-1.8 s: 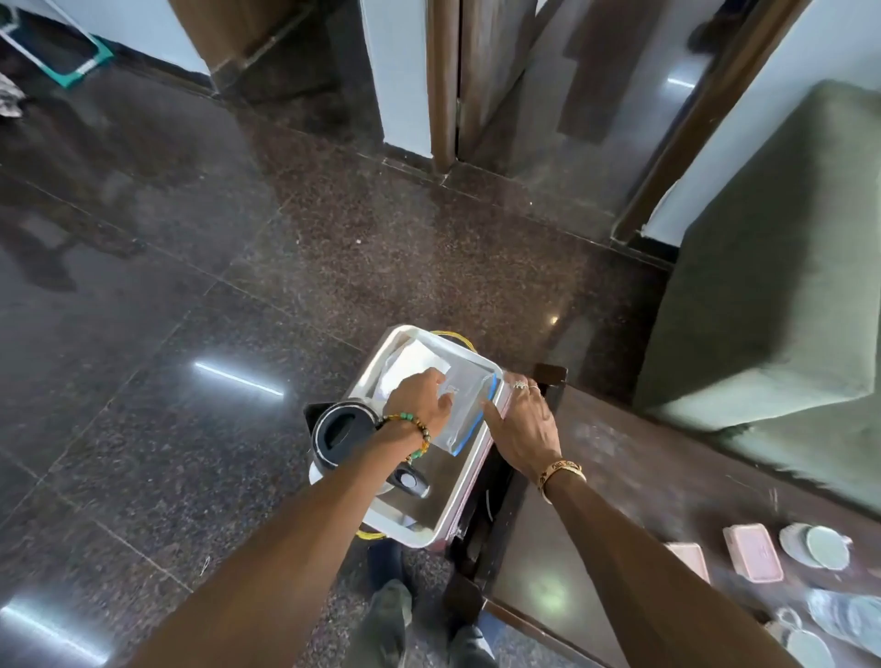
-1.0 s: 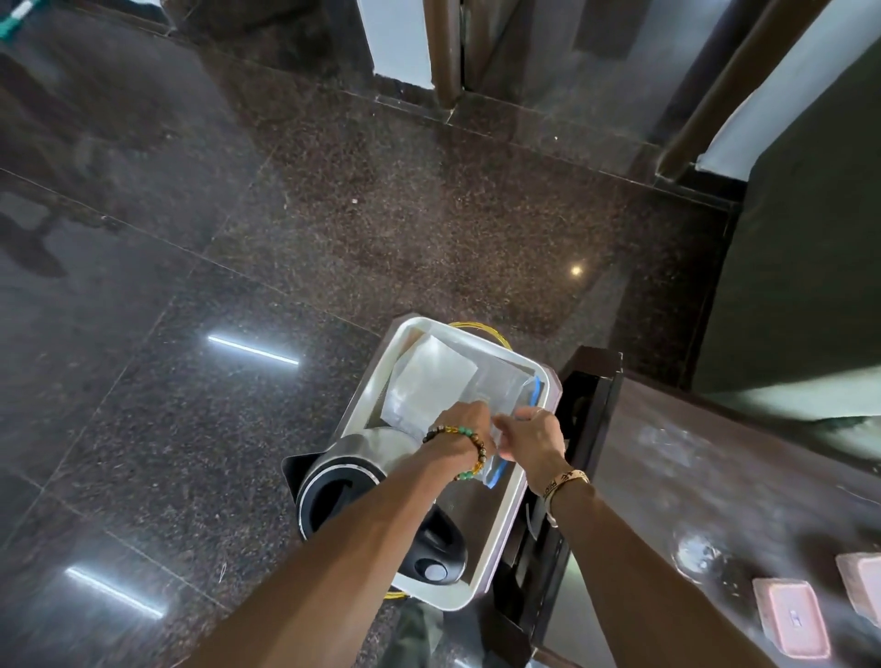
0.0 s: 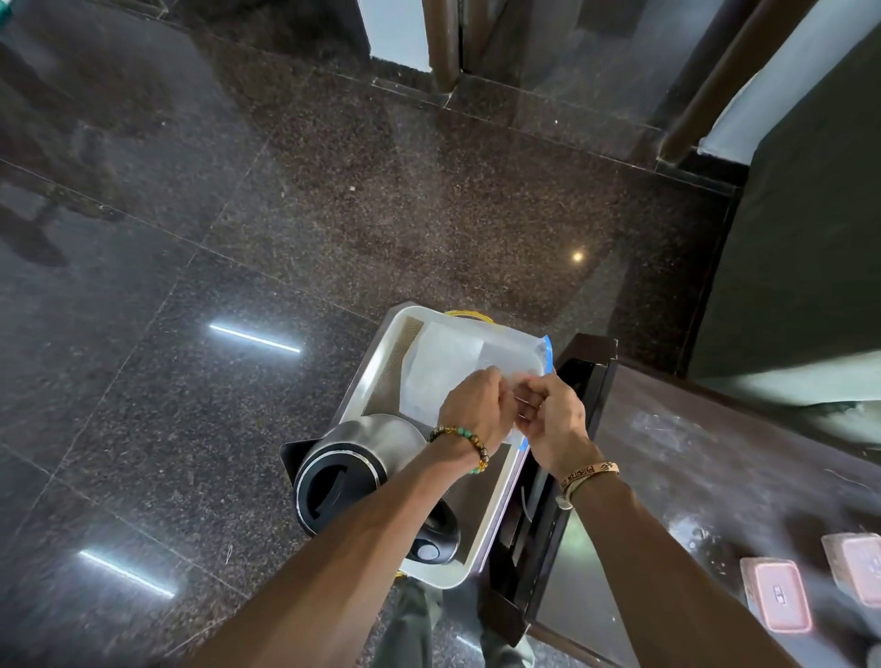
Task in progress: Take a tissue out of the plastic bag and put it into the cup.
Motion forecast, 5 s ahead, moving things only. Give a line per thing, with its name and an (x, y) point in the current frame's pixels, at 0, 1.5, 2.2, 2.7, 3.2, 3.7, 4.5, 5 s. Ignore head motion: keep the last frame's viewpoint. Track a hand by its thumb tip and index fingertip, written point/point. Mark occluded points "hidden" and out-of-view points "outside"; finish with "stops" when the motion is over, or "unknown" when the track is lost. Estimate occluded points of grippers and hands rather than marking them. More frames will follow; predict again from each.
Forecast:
clear plastic zip bag: (475, 366) (548, 402) (573, 392) (577, 409) (568, 400) (512, 342) (454, 379) (453, 386)
white tissue: (443, 368) (500, 372) (526, 382) (549, 391) (553, 405) (656, 403) (503, 401) (476, 362)
left hand: (510, 382)/(501, 389) (437, 313)/(495, 329) (524, 346)/(506, 370) (515, 355)/(515, 365) (506, 349)/(504, 360) (443, 311)/(436, 326) (384, 394)/(368, 367) (432, 382)/(433, 377)
right hand: (523, 391)/(510, 383) (553, 452)/(580, 494) unknown

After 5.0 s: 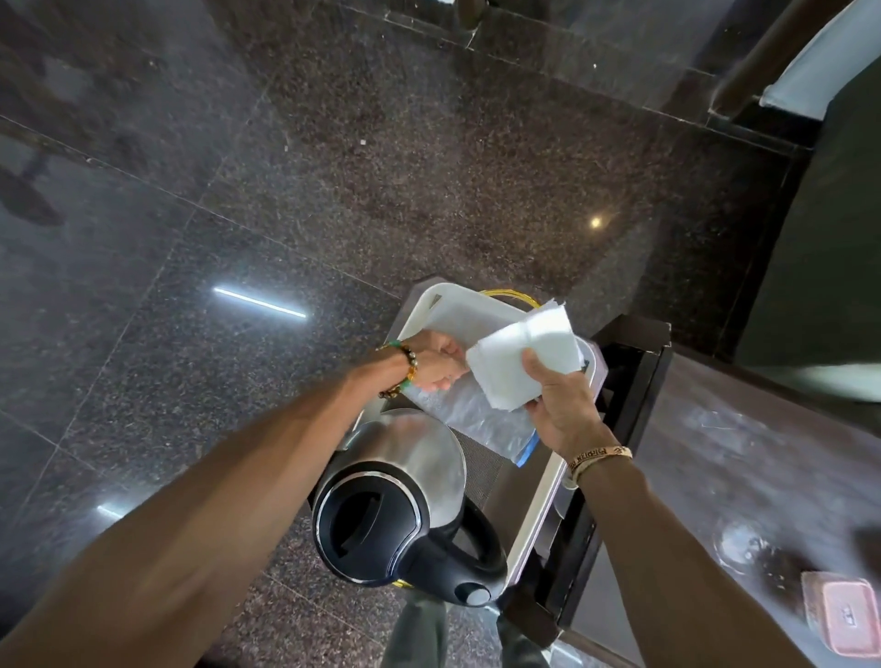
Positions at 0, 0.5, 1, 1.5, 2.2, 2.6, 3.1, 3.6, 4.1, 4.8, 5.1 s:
white tissue: (524, 355) (537, 352) (602, 381) outside hidden hidden hidden hidden hidden outside outside
left hand: (466, 373)/(467, 367) (464, 358)/(462, 356) (477, 343)/(474, 343) (877, 578)/(798, 530) unknown
right hand: (520, 353)/(526, 346) (527, 352)/(537, 336) (592, 380)/(593, 372) outside unknown

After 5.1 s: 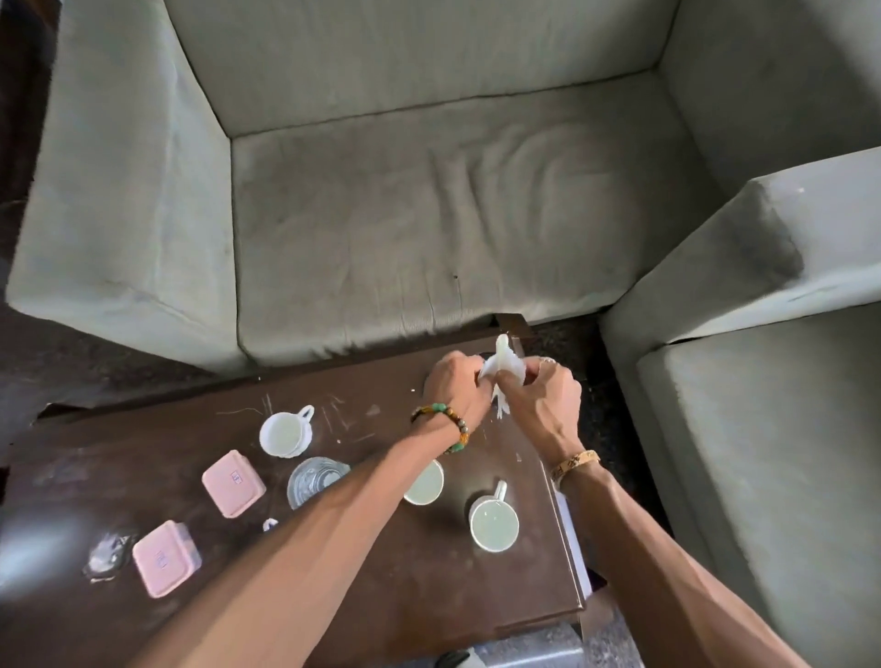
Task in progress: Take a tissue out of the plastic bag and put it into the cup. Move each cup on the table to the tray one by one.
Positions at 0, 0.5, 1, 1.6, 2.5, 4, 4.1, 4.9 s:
white tissue: (504, 369) (495, 366) (494, 373) (494, 375) (488, 389) stops
left hand: (484, 370)/(475, 389) (480, 370)/(474, 378) (479, 374)/(473, 379) (483, 386)/(476, 377) (361, 466)/(363, 435) outside outside (481, 580)/(457, 519)
right hand: (497, 369)/(518, 400) (498, 374)/(496, 376) (499, 385)/(504, 388) (494, 390)/(504, 381) (542, 473)/(563, 438) outside outside (514, 584)/(548, 527)

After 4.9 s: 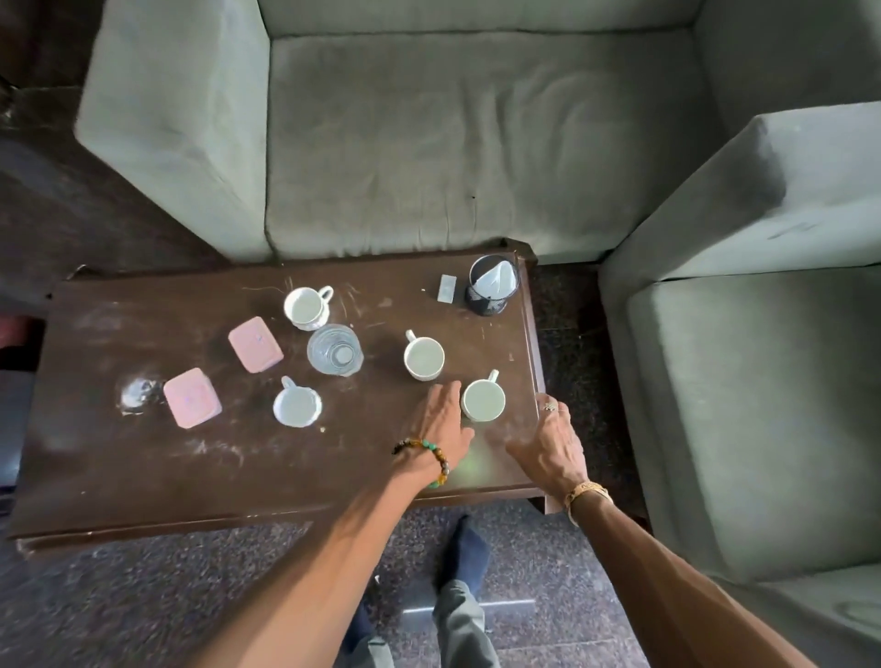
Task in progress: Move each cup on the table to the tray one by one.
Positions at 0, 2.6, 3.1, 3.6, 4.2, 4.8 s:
pale green mug: (483, 399) outside outside outside outside outside
left hand: (471, 427)/(455, 381) outside outside outside outside outside
right hand: (498, 432)/(532, 397) outside outside outside outside outside

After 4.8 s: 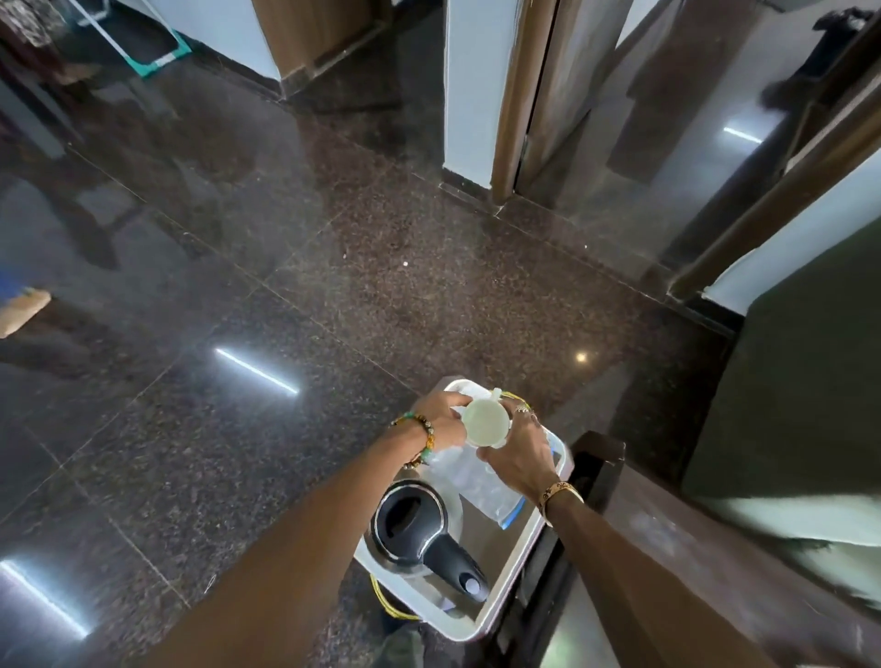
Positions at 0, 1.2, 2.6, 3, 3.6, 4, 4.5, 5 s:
pale green mug: (485, 423) (464, 421) stops
left hand: (465, 437)/(475, 406) (432, 413)/(430, 398) outside unknown
right hand: (479, 449)/(495, 409) (498, 454)/(525, 411) unknown

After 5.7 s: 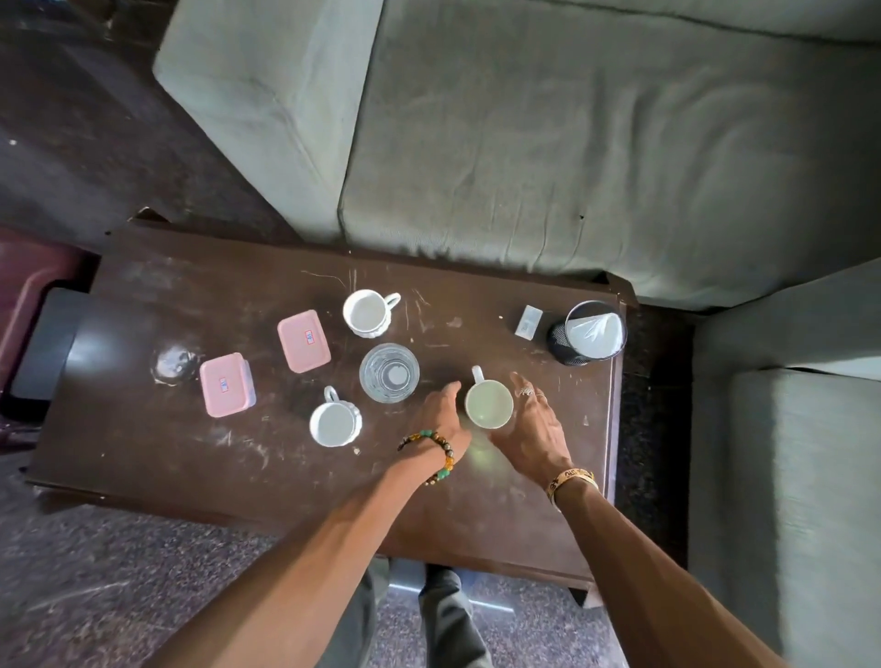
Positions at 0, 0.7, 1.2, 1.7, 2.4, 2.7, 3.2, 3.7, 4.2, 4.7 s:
pale green mug: (489, 404) (443, 388) outside outside outside outside outside outside outside outside
left hand: (458, 431)/(458, 383) (419, 426)/(417, 359) outside outside outside outside outside outside outside outside
right hand: (490, 431)/(514, 374) (430, 439)/(455, 362) outside outside outside outside outside outside outside outside

